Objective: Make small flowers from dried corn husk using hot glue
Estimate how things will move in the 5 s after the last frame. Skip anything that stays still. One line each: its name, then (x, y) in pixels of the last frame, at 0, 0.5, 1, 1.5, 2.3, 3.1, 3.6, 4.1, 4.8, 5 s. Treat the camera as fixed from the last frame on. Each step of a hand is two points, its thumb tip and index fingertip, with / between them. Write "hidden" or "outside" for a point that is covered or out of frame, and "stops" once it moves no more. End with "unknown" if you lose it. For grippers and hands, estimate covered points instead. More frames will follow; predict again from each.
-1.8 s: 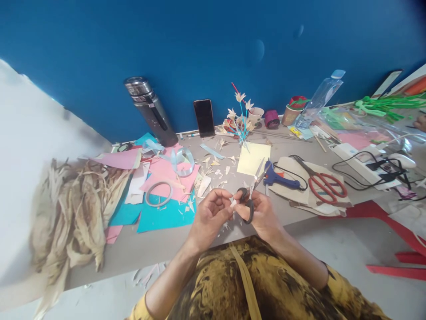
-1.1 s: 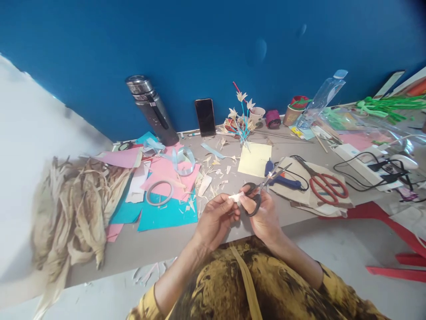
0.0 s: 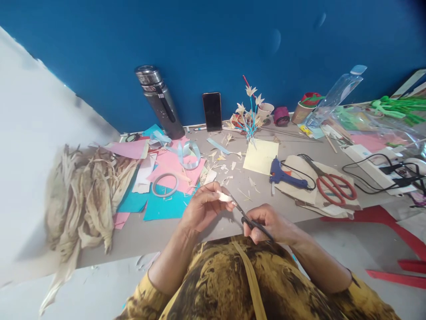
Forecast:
right hand: (246, 240)/(247, 238) (243, 237)/(249, 239) (243, 238)/(249, 242) (244, 244)/(250, 243) (243, 238)/(250, 244) (249, 235)/(248, 243) (249, 239)/(254, 244) stops

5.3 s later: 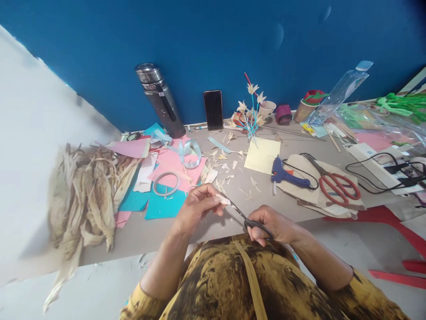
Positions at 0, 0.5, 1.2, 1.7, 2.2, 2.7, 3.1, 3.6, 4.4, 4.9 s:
black-handled scissors: (247, 220) (255, 183) (248, 185) (243, 187) (243, 188) (243, 190) (228, 210) (229, 211) (229, 215) (228, 215)
small corn husk petal: (224, 201) (230, 183) (231, 197) (229, 196) (224, 196) (221, 192) (214, 188) (214, 187) stops
left hand: (223, 199)/(216, 203) (227, 188)/(222, 196) (225, 196)/(222, 201) (218, 206)/(217, 212) (227, 202)/(223, 206) (225, 200)/(219, 202) (218, 194)/(211, 199) (220, 193)/(213, 199) (217, 189)/(209, 196) (216, 190)/(209, 196)
right hand: (249, 235)/(256, 242) (237, 196)/(239, 189) (231, 197)/(234, 192) (227, 201)/(229, 194) (227, 201)/(229, 195) (225, 203)/(230, 196) (222, 227)/(229, 231) (220, 228)/(232, 231) (228, 231)/(230, 238) (222, 229)/(234, 238)

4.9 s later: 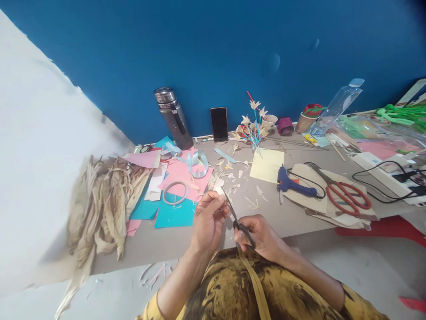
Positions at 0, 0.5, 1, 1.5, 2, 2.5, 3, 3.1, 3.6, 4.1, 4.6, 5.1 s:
black-handled scissors: (237, 222) (238, 220) (237, 222) (252, 206) (256, 199) (256, 196) (243, 221) (243, 221) (242, 220) (243, 220) (244, 218) (229, 233)
small corn husk petal: (220, 191) (219, 192) (219, 193) (225, 196) (236, 213) (237, 206) (232, 195) (232, 196) (233, 198) (234, 199) (240, 206) (226, 219)
left hand: (225, 197)/(218, 202) (225, 197)/(218, 201) (226, 199)/(220, 203) (228, 200)/(224, 203) (234, 207)/(237, 213) (240, 211)/(236, 215) (235, 201)/(228, 206) (236, 202)/(229, 206) (238, 203)/(229, 207) (238, 202)/(230, 207) (241, 210)/(237, 213) (228, 220)/(229, 227)
right hand: (231, 235)/(244, 247) (237, 232)/(239, 245) (233, 235)/(242, 247) (234, 219)/(238, 213) (241, 212)/(242, 208) (247, 210)/(245, 214) (238, 235)/(239, 239) (238, 234)/(240, 239) (236, 234)/(243, 241) (235, 234)/(244, 241) (241, 227)/(245, 244) (239, 243)/(228, 251)

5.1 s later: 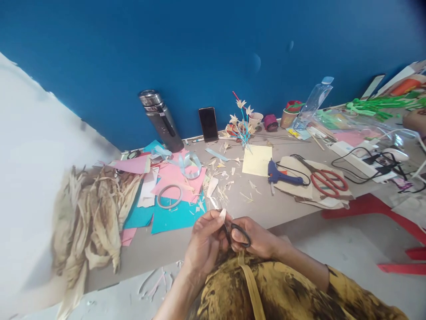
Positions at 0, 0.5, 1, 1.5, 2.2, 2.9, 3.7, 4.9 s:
black-handled scissors: (228, 228) (226, 217) (226, 208) stops
small corn husk petal: (223, 214) (212, 210) (209, 190) (230, 187) (233, 179) (215, 182) (218, 170) (208, 169)
corn husk flower on thin stem: (237, 160) (237, 160) (237, 160) (237, 160) (237, 160) (235, 159) (222, 157) (217, 164)
left hand: (225, 216)/(226, 222) (214, 214)/(208, 223) (210, 190)/(205, 199) (233, 186)/(227, 192) (238, 180)/(234, 184) (219, 185)/(214, 186) (222, 169)/(219, 174) (211, 170)/(208, 172)
right hand: (237, 235)/(228, 245) (228, 227)/(230, 227) (234, 213)/(229, 212) (238, 187)/(234, 180) (237, 179)/(239, 182) (237, 159)/(238, 156) (229, 157)/(227, 160) (220, 169)/(218, 173)

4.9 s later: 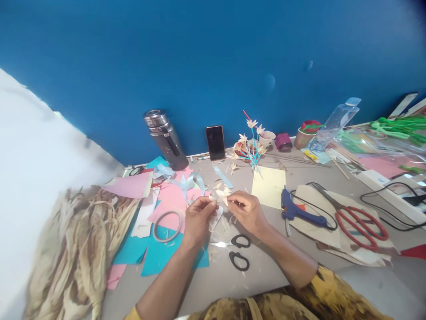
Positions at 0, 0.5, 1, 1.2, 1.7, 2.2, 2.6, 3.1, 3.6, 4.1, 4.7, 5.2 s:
small corn husk petal: (214, 200) (215, 203) (215, 202) (214, 203) (215, 203) (216, 203) (216, 203) (217, 202) (218, 206) (221, 208) stops
corn husk flower on thin stem: (224, 195) (222, 201) (220, 198) (219, 200) (219, 201) (219, 201) (220, 202) (221, 202) (221, 203) (224, 206) stops
left hand: (217, 202)/(213, 203) (216, 204)/(211, 203) (216, 203)/(212, 205) (217, 205)/(211, 204) (219, 206)/(211, 200) (219, 206)/(211, 197) (220, 207)/(212, 196) (220, 207)/(214, 195) (223, 207)/(215, 191) (227, 210)/(222, 196) (225, 209)/(216, 198) (226, 211)/(224, 211)
right hand: (227, 202)/(224, 206) (222, 205)/(220, 209) (221, 205)/(222, 210) (221, 206)/(220, 211) (222, 206)/(221, 212) (223, 206)/(224, 213) (226, 206)/(224, 215) (226, 207)/(227, 218) (227, 201)/(227, 206) (226, 204)/(227, 207) (226, 202)/(229, 203) (226, 204)/(228, 203)

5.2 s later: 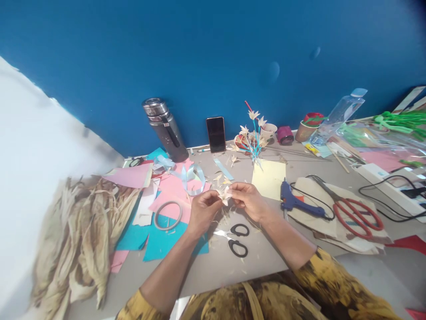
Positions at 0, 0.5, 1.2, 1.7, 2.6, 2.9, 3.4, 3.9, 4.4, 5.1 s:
small corn husk petal: (222, 196) (219, 196) (219, 196) (220, 196) (219, 198) (211, 195) (217, 199) (222, 199) hidden hidden
corn husk flower on thin stem: (225, 195) (224, 197) (224, 196) (224, 196) (223, 196) (216, 193) (221, 198) (225, 196) (222, 199) (228, 202)
left hand: (226, 201)/(224, 201) (223, 199)/(222, 199) (223, 201)/(220, 199) (223, 201)/(220, 200) (222, 201)/(220, 202) (217, 197)/(213, 198) (221, 199)/(219, 202) (224, 201)/(220, 202) (224, 199)/(218, 201) (225, 194)/(219, 195)
right hand: (226, 193)/(228, 194) (227, 193)/(227, 194) (227, 190)/(230, 197) (228, 190)/(228, 194) (232, 185)/(228, 192) (227, 190)/(227, 197) (229, 189)/(228, 197) (230, 189)/(232, 194) (226, 203)/(230, 209) (296, 207)/(296, 198)

